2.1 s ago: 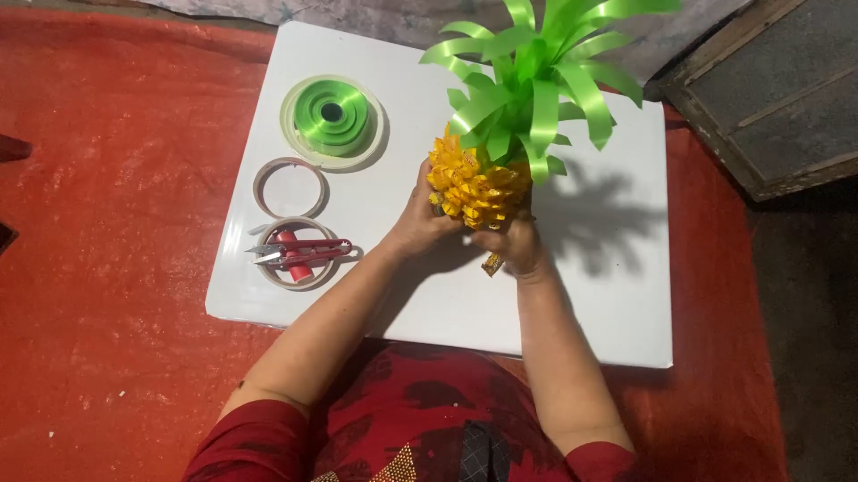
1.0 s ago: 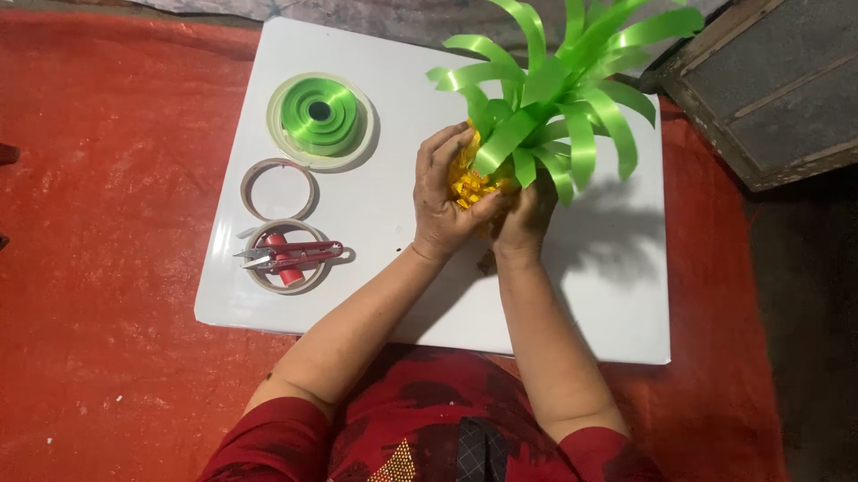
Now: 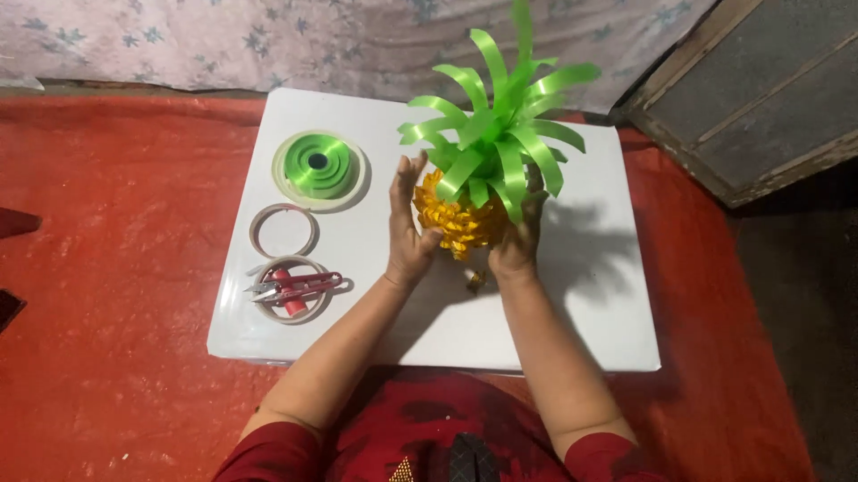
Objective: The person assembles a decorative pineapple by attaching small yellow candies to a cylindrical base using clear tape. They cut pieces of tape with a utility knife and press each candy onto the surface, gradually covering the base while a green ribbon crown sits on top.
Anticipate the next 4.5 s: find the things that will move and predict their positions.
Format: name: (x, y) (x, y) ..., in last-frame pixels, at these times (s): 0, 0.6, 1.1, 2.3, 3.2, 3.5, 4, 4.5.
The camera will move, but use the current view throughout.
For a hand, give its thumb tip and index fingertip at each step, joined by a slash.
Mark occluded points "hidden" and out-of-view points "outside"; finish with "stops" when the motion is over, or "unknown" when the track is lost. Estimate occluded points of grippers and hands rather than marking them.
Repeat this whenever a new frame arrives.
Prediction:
yellow candy pineapple with green ribbon crown: (469, 194) (466, 202) (459, 211) (463, 216) (456, 215) (460, 216) (441, 175) (437, 156)
small yellow wrapped candy: hidden hidden hidden hidden hidden hidden (494, 239) (492, 218)
left hand: (443, 236)/(403, 154) (417, 179)/(435, 145) (401, 230)/(390, 180) (434, 185)/(444, 183) (386, 240)/(382, 163) (444, 270)/(415, 200) (450, 248)/(442, 204) (451, 221)/(435, 188)
right hand: (547, 190)/(534, 159) (517, 218)/(508, 183) (528, 194)/(512, 180) (560, 235)/(550, 226) (544, 191)/(539, 181) (521, 220)/(522, 199) (500, 254)/(501, 234) (508, 219)/(506, 215)

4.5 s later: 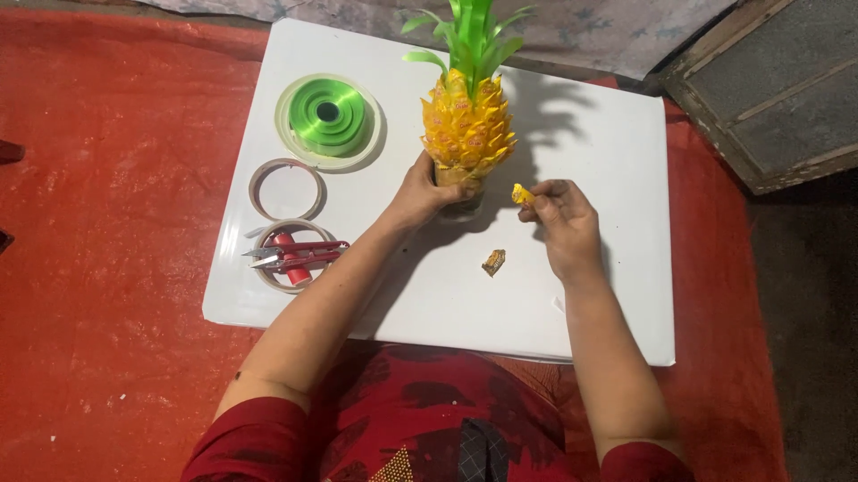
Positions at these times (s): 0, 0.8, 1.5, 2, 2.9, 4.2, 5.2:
yellow candy pineapple with green ribbon crown: (466, 120) (482, 127) (486, 131) (491, 131) (487, 136) (482, 141) (476, 129)
small yellow wrapped candy: (521, 195) (514, 191) (482, 189) (481, 190) hidden hidden hidden
small yellow wrapped candy: (493, 262) (493, 262) (493, 262) (493, 262) (493, 262) (493, 262) (505, 235)
right hand: (540, 199)/(537, 193) (528, 196)/(537, 193) (495, 186)/(497, 199) (478, 189)/(491, 201) (492, 198)/(557, 152) (484, 199)/(557, 150) (495, 270)/(487, 262)

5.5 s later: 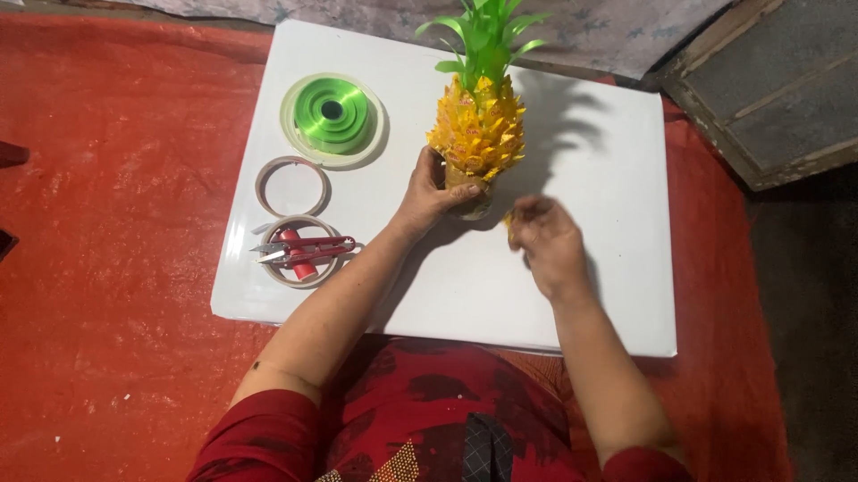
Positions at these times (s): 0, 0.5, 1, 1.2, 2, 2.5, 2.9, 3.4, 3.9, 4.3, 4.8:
yellow candy pineapple with green ribbon crown: (477, 123) (482, 126) (483, 127) (483, 127) (483, 128) (484, 130) (486, 132) (484, 136) (485, 141) (476, 126) (490, 134)
small yellow wrapped candy: (509, 220) (521, 199) (490, 191) (480, 189) (482, 187) hidden hidden hidden hidden hidden hidden
left hand: (479, 189)/(454, 146) (481, 193)/(458, 152) (483, 198)/(459, 152) (482, 198)/(459, 153) (482, 195)/(458, 153) (480, 199)/(458, 155) (481, 198)/(459, 152) (474, 194)/(457, 150) (467, 195)/(458, 151) (477, 189)/(450, 153) (483, 193)/(457, 165)
right hand: (512, 228)/(522, 204) (518, 230)/(530, 200) (493, 195)/(499, 191) (483, 190)/(494, 189) (487, 187)/(502, 188) (478, 182)/(494, 194) (480, 188)/(500, 188) (486, 192)/(544, 152) (469, 191)/(547, 148) (489, 188)/(549, 153) (483, 183)/(540, 155)

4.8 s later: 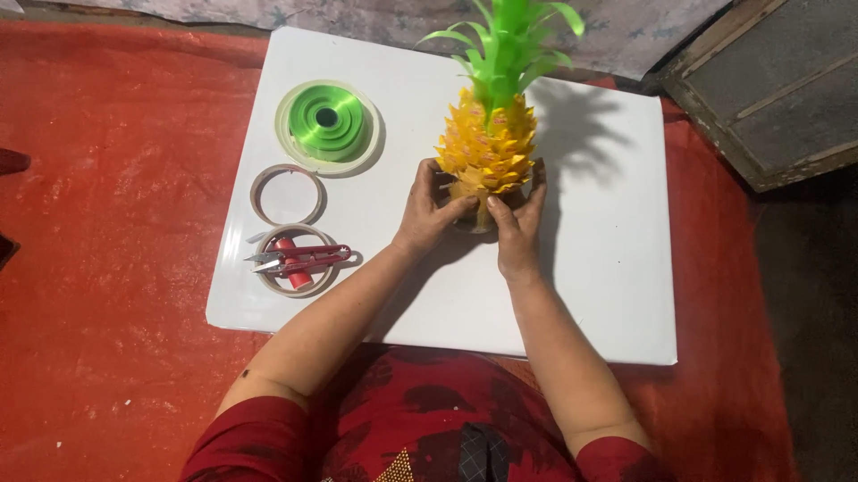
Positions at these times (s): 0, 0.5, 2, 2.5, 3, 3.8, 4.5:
yellow candy pineapple with green ribbon crown: (487, 139) (493, 145) (527, 145) (520, 148) (508, 161) (504, 171) (475, 163)
left hand: (479, 200)/(454, 170) (479, 203)/(449, 164) (463, 197)/(477, 173) (491, 216)/(506, 187) (496, 228)/(508, 185) (484, 247)/(510, 189) (459, 227)/(496, 195)
right hand: (480, 190)/(538, 160) (488, 197)/(515, 158) (544, 201)/(509, 163) (537, 208)/(503, 174) (538, 209)/(498, 181) (530, 200)/(490, 178) (505, 208)/(498, 162)

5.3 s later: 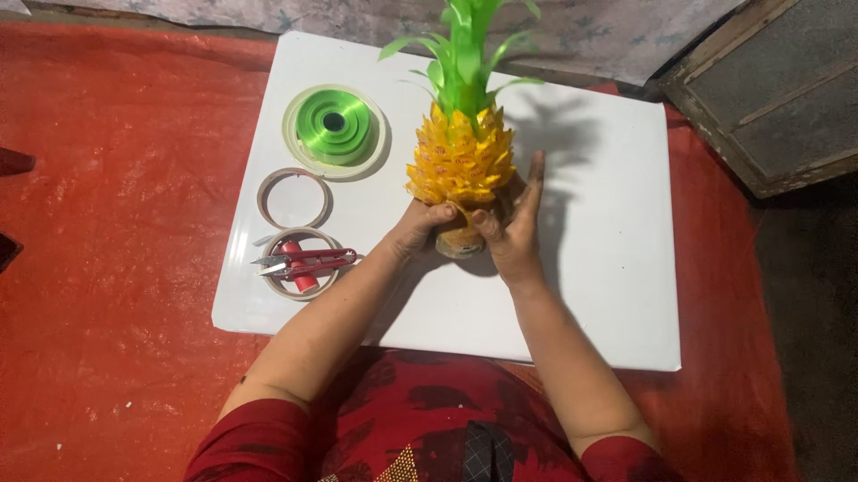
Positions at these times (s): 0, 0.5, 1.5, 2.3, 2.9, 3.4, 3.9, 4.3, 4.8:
yellow candy pineapple with green ribbon crown: (461, 153) (482, 169) (492, 186) (495, 188) (500, 186) (490, 180) stops
left hand: (464, 207)/(470, 174) (487, 231)/(484, 187) (484, 257)/(454, 165) (455, 161)/(458, 165) (458, 157)/(464, 158) (363, 156)/(402, 137) (448, 247)/(430, 171) (439, 254)/(407, 179) (253, 287)/(251, 250)
right hand: (467, 212)/(540, 151) (476, 223)/(517, 153) (559, 202)/(521, 157) (551, 252)/(534, 218) (536, 252)/(530, 223) (499, 215)/(502, 185) (482, 211)/(489, 186) (506, 223)/(517, 201) (494, 267)/(497, 254)

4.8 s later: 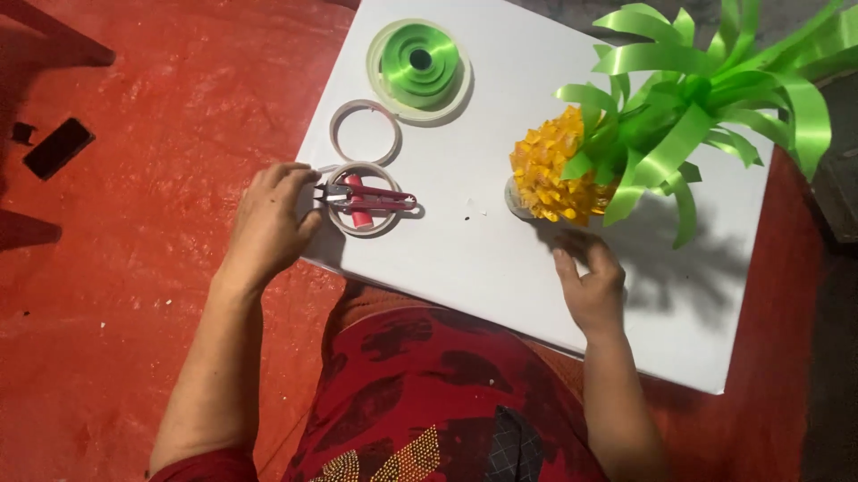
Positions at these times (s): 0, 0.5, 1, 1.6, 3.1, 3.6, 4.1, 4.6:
red thread snips: (365, 198) (354, 193) (406, 236) (442, 209) (450, 222) (447, 220) (452, 219) (463, 212)
thin tape roll: (365, 133) (365, 133) (367, 121) (357, 131) (402, 154) (387, 158) (381, 154) (381, 154)
thin tape roll: (362, 199) (360, 199) (402, 229) (426, 220) (423, 225) (423, 225) (423, 225) hidden
left hand: (315, 216)/(320, 179) (315, 146)/(316, 126) (337, 153)/(345, 146) (357, 168)/(361, 159) (417, 205)/(397, 166) (361, 151)/(355, 131) (419, 211)/(423, 186) (418, 203)/(415, 193)
right hand: (558, 249)/(563, 237) (376, 235)/(362, 198) (447, 235)/(416, 208) (440, 224)/(439, 218) (462, 209)/(442, 234) (457, 213)/(439, 235) (461, 217)/(441, 237) (477, 227)/(461, 223)

